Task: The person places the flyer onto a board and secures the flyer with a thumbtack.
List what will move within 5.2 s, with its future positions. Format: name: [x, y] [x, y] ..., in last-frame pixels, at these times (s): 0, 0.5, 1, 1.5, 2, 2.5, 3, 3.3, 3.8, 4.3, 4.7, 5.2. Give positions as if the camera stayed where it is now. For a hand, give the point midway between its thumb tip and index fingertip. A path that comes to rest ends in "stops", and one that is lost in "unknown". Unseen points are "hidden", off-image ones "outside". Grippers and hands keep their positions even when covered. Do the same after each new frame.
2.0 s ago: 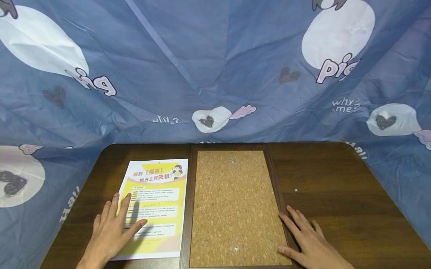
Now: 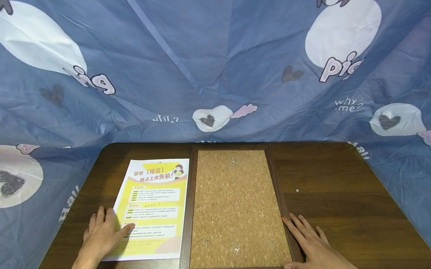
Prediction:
yellow and white paper flyer: [152, 205] [151, 204] [151, 204] [146, 202] [140, 203] [138, 202] [137, 200] [139, 199] [145, 197] [155, 197] [162, 195] [168, 194]
left hand: [126, 210] [125, 214] [120, 214] [113, 211] [109, 211] [105, 211] [105, 209] [108, 208] [115, 206] [127, 203] [134, 204] [140, 203]

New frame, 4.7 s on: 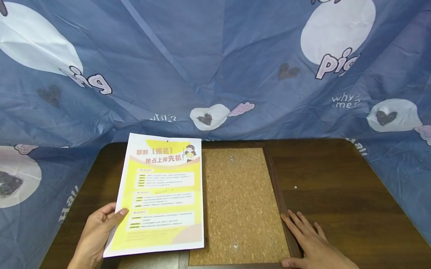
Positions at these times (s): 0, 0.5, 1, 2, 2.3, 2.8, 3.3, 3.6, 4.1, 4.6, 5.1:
yellow and white paper flyer: [160, 194] [166, 192] [171, 194] [182, 195] [185, 194] [190, 194] [194, 193] [197, 193] [202, 192] [205, 192] [211, 193]
left hand: [133, 203] [139, 203] [144, 204] [155, 205] [158, 204] [161, 203] [167, 203] [170, 203] [175, 202] [178, 203] [184, 203]

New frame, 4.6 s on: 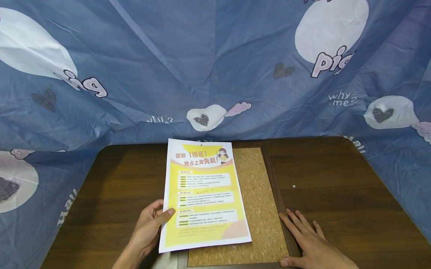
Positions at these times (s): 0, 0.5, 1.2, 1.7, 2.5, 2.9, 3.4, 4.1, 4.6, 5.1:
yellow and white paper flyer: [203, 193] [209, 193] [217, 195] [224, 195] [232, 195] [234, 196] stops
left hand: [176, 204] [182, 204] [190, 205] [196, 205] [204, 203] [206, 204] [207, 204] [208, 204] [201, 203] [192, 203]

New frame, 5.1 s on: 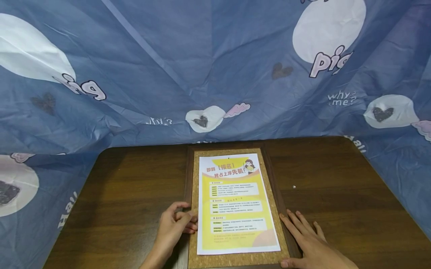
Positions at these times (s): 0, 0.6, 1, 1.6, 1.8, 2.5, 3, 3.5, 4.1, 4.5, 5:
left hand: [191, 204] [179, 207] [182, 215] [188, 221] [189, 225] [192, 234] unknown

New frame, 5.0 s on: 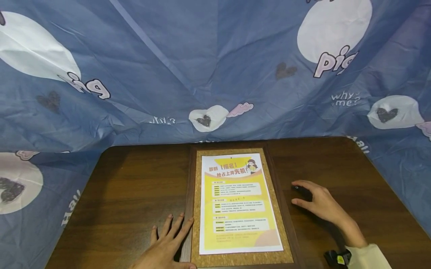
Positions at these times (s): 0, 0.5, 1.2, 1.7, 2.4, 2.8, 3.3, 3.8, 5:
small silver thumbtack: [296, 188] [296, 188] [296, 188] [296, 187] [297, 186] [299, 187] [302, 186] [303, 188] [295, 199]
right hand: [286, 188] [290, 184] [289, 183] [289, 184] [291, 184] [292, 185] [295, 184] [295, 185] [288, 196]

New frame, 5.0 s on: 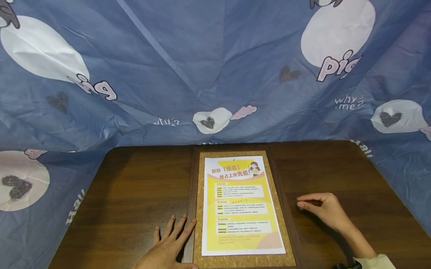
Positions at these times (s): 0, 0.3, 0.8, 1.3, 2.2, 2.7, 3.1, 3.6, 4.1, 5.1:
small silver thumbtack: [298, 201] [297, 199] [291, 192] [282, 182] [264, 165] [255, 158] [248, 156] [241, 153] [235, 154] [234, 159]
right hand: [291, 198] [291, 197] [286, 189] [277, 180] [260, 163] [250, 157] [244, 155] [237, 152] [232, 151] [230, 155]

